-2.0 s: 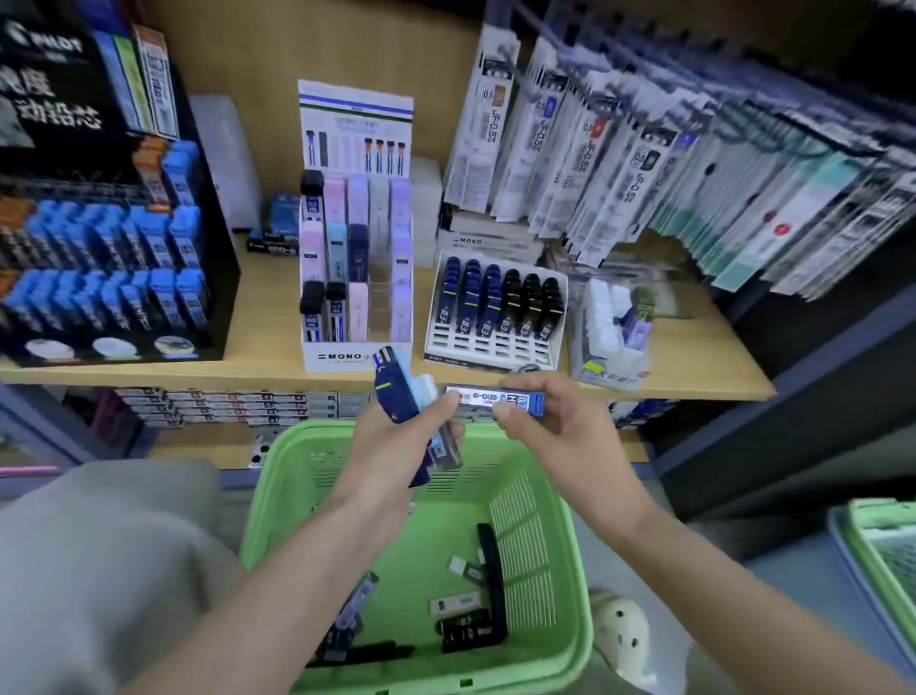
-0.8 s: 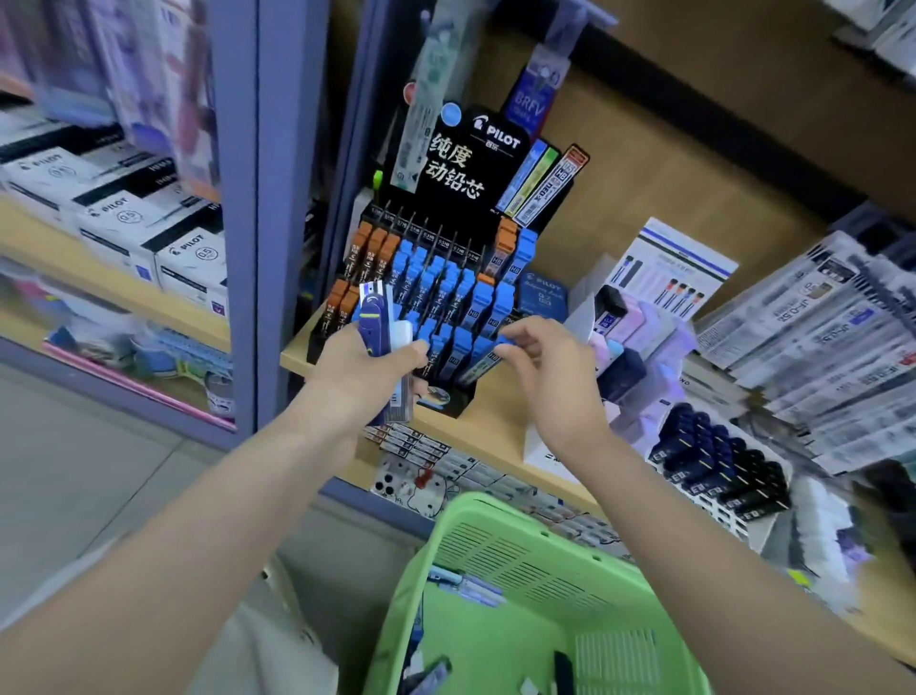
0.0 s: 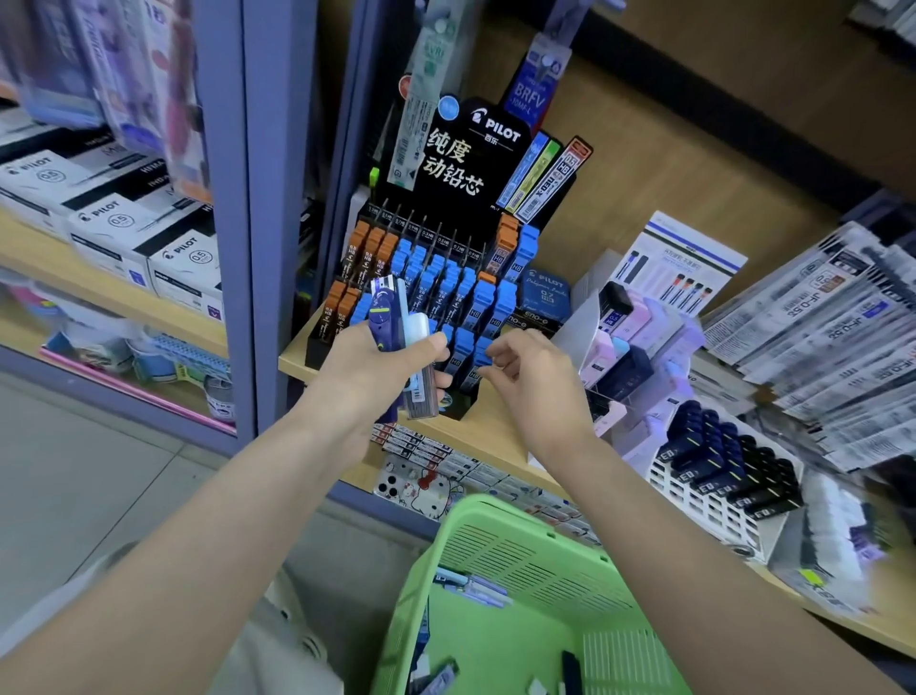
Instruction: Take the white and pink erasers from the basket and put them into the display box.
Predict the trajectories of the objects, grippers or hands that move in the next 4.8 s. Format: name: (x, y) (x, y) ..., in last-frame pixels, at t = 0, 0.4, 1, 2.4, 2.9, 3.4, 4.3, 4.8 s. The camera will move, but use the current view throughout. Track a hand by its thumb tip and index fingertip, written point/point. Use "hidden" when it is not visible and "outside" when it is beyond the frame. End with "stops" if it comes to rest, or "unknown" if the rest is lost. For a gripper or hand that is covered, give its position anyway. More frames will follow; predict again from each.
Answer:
clear lead case with white cap: (418, 368) (452, 382) (732, 535) (868, 532) (862, 534) outside hidden hidden
light blue lead case: hidden hidden hidden (755, 531) (772, 539) (787, 558) (698, 497) (669, 434)
navy blue lead case: (385, 332) (408, 344) (616, 434) (743, 537) (762, 543) (770, 553) (640, 445) (598, 382)
left hand: (439, 330)/(436, 326) (463, 341)/(468, 343) (656, 463)/(662, 473) (778, 550)/(771, 547) (795, 556)/(792, 555) (811, 575)/(818, 570) (683, 454)/(687, 447) (643, 402)/(632, 400)
right hand: (480, 363)/(484, 349) (467, 395)/(466, 381) (682, 546)/(675, 519) (873, 531)/(855, 527) (851, 518)/(864, 513) (830, 537)/(813, 539) (756, 540)/(758, 523) (664, 418)/(682, 380)

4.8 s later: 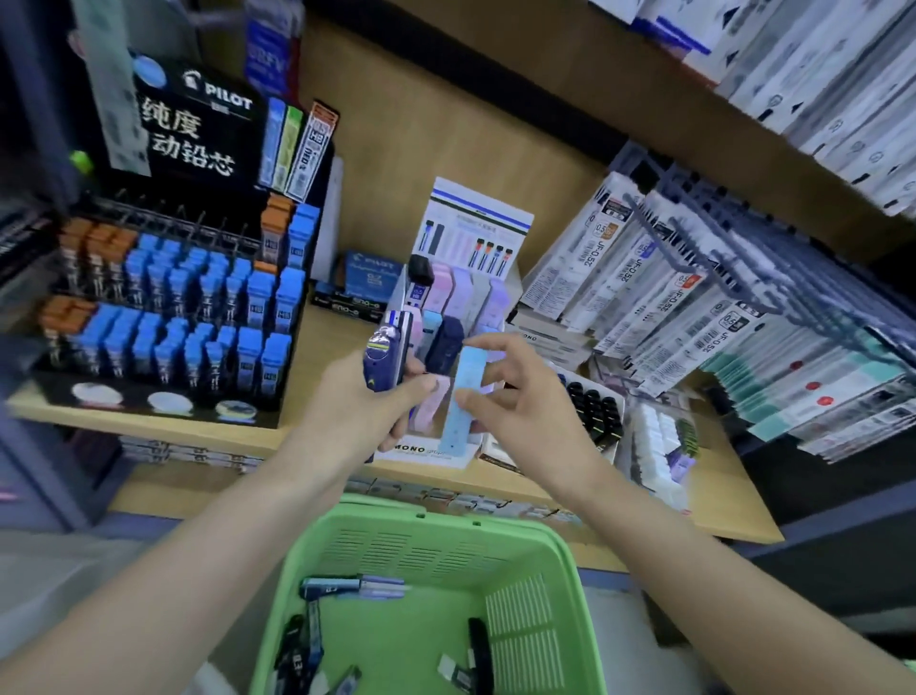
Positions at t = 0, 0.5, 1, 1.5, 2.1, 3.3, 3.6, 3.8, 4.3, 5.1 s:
light blue lead case: (462, 400) (435, 329) (433, 326) (429, 338) stops
striped MONO lead case with black cap: hidden hidden hidden (430, 373) (497, 454) (417, 396) stops
navy blue lead case: hidden hidden hidden hidden hidden hidden (411, 333) (441, 373) (488, 424) (532, 470)
navy blue lead case: (382, 361) (351, 324) (355, 332) (403, 376) (459, 396) (359, 326) (381, 345) (411, 376) (442, 391) (499, 449)
left hand: (430, 373)/(421, 373) (388, 320)/(389, 345) (396, 322)/(395, 351) (445, 383)/(428, 403) (507, 422)/(481, 420) (384, 317)/(380, 324) (422, 335)/(415, 344) (458, 381)/(433, 384) (482, 391)/(471, 389) (529, 449)/(516, 470)
right hand: (451, 386)/(457, 345) (435, 312)/(446, 303) (432, 325)/(432, 315) (429, 333)/(429, 361) (486, 460)/(499, 441) (422, 398)/(425, 382) (432, 376)/(431, 374) (462, 352)/(446, 365) (523, 428)/(519, 416) (558, 476)/(565, 458)

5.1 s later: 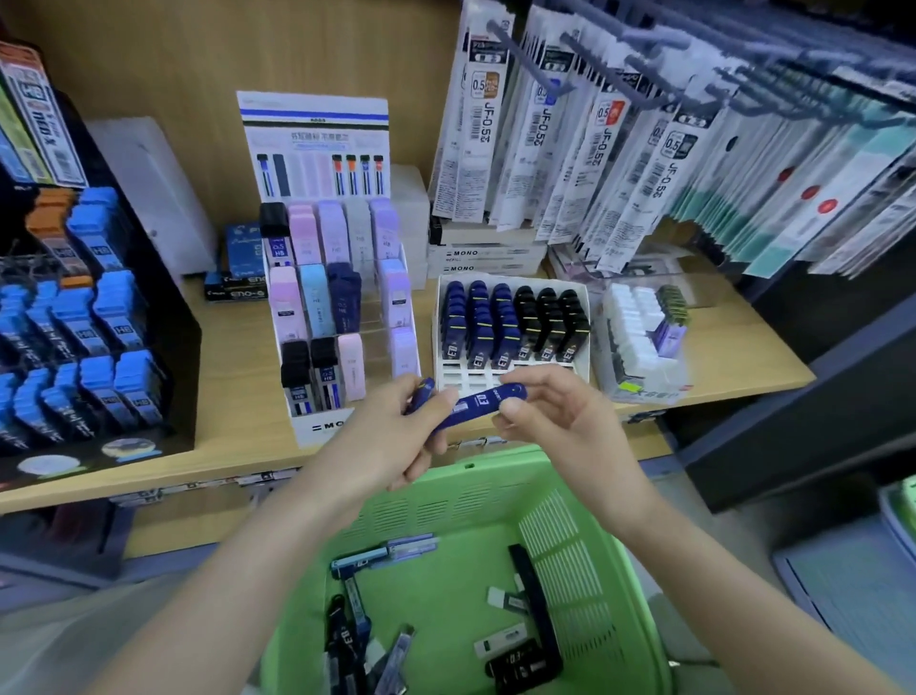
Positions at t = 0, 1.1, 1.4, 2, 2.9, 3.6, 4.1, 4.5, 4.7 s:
navy blue lead case: (479, 404) (464, 345) (474, 345) (481, 349) stops
navy blue lead case: (419, 397) (385, 350) (384, 349) (400, 378) (478, 394) (526, 356) (517, 362) stops
left hand: (455, 386)/(447, 414) (403, 337)/(412, 356) (399, 336)/(411, 355) (422, 364)/(434, 357) (488, 396)/(490, 394) (478, 432)/(481, 373) (473, 473)/(482, 416) (459, 444)/(465, 418) (450, 403)/(467, 359)
right hand: (495, 405)/(496, 384) (461, 322)/(461, 317) (460, 329)/(458, 325) (463, 319)/(454, 311) (515, 375)/(503, 362) (546, 339)/(535, 327) (529, 341)/(514, 331) (527, 347)/(522, 339) (521, 348)/(515, 338)

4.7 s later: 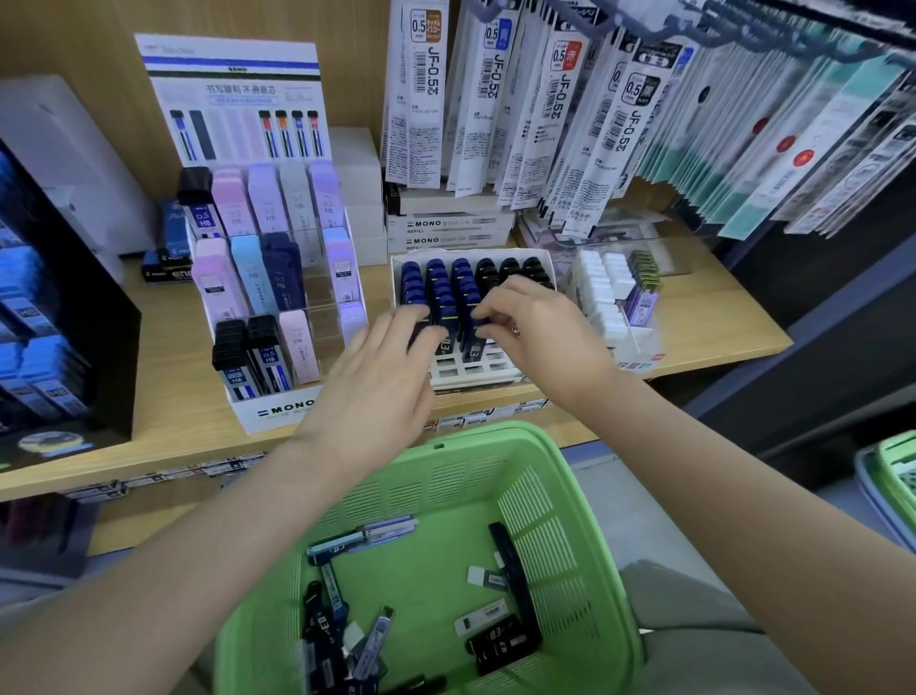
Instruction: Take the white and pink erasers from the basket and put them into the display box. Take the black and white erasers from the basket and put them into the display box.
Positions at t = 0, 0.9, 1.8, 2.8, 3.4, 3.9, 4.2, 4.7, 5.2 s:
gray lead case with white cap: hidden hidden (397, 653) (388, 589) (381, 609) (361, 596) (346, 560) (296, 554) (219, 500)
pale pink lead case: (481, 618) (481, 618) (481, 618) (481, 618) (484, 637) (430, 566) (390, 534) (378, 519) (403, 479)
black lead case: hidden hidden hidden hidden (497, 656) (438, 598) (410, 584) (379, 567) (304, 542)
left hand: (406, 382)/(423, 334) (369, 620)/(381, 563) (402, 640)/(395, 624) (392, 565)/(404, 575) (384, 581)/(398, 588) (400, 591)/(378, 595) (396, 542)/(378, 564) (353, 508)/(349, 544) (310, 461)/(305, 485)
right hand: (481, 321)/(475, 311) (485, 542)/(469, 515) (479, 592)/(478, 579) (461, 579)/(468, 604) (501, 665)/(496, 644) (429, 595)/(437, 595) (385, 572)/(388, 570) (385, 532)/(369, 570) (409, 485)/(377, 520)

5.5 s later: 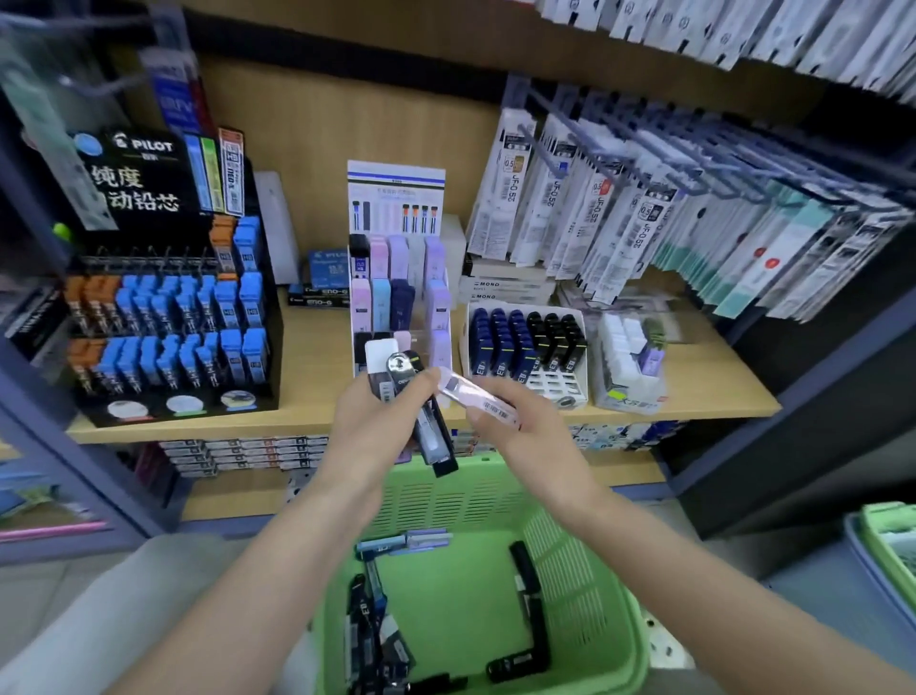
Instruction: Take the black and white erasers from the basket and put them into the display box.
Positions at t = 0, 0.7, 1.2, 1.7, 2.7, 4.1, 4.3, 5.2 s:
gray lead case with white cap: (382, 371) (321, 297) (326, 308) (324, 305) (318, 298) (381, 316) (412, 320) (478, 351)
pale pink lead case: (478, 400) (428, 316) (416, 304) (415, 328) (404, 356) hidden hidden (416, 344)
black lead case: (424, 416) (343, 322) (345, 330) (341, 332) (338, 325) (456, 311) (473, 330) (524, 392)
black lead case: hidden hidden hidden hidden hidden (413, 373) (438, 376) (483, 410)
left hand: (439, 364)/(436, 381) (368, 294)/(359, 302) (373, 302)/(375, 313) (368, 306)/(377, 317) (362, 299)/(372, 311) (439, 314)/(429, 316) (466, 327)/(456, 337) (520, 369)/(493, 379)
right hand: (464, 405)/(450, 381) (435, 311)/(428, 300) (430, 288)/(420, 293) (403, 333)/(394, 329) (402, 352)/(404, 339) (461, 350)/(449, 335) (476, 367)/(466, 364) (499, 400)/(514, 404)

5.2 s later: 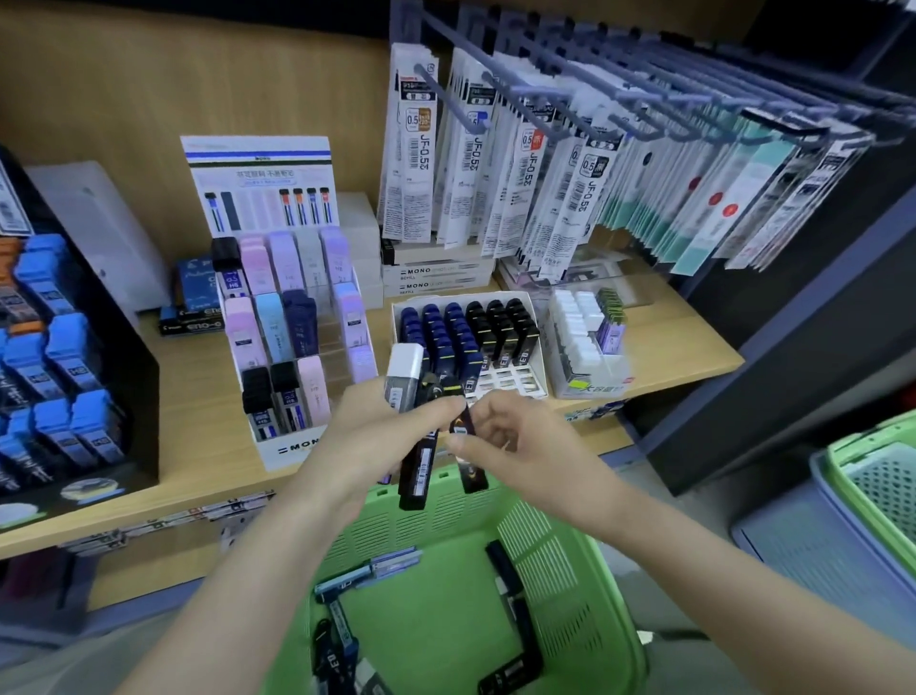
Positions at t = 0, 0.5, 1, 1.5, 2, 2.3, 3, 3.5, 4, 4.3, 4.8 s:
gray lead case with white cap: (402, 378) (392, 372) (389, 365) (390, 367) (360, 359) (365, 366) (395, 370) (404, 378) (428, 383) (436, 385) (412, 370)
black lead case: (465, 441) (507, 347) (496, 355) (492, 356) (489, 345) stops
black lead case: (419, 456) (417, 439) (415, 432) (415, 432) (404, 411) (411, 415) (466, 399) (514, 360) (497, 366) (486, 378) (524, 348)
black lead case: hidden hidden hidden hidden (393, 424) (400, 428) (425, 422) (431, 432) (438, 447) (434, 443) (427, 435)
left hand: (460, 393)/(427, 413) (452, 374)/(426, 394) (447, 366)/(423, 384) (448, 366)/(427, 380) (413, 330)/(404, 369) (422, 347)/(400, 374) (449, 368)/(433, 384) (456, 376)/(440, 403) (481, 392)/(448, 422) (476, 392)/(436, 406) (454, 366)/(417, 393)
right hand: (439, 438)/(458, 439) (515, 324)/(508, 320) (499, 340)/(495, 333) (492, 345)/(497, 334) (472, 359)/(469, 372) (407, 433)/(417, 427) (451, 414)/(459, 344) (534, 333)/(530, 333) (511, 343)/(492, 324) (518, 357)/(495, 336) (547, 333)/(535, 323)

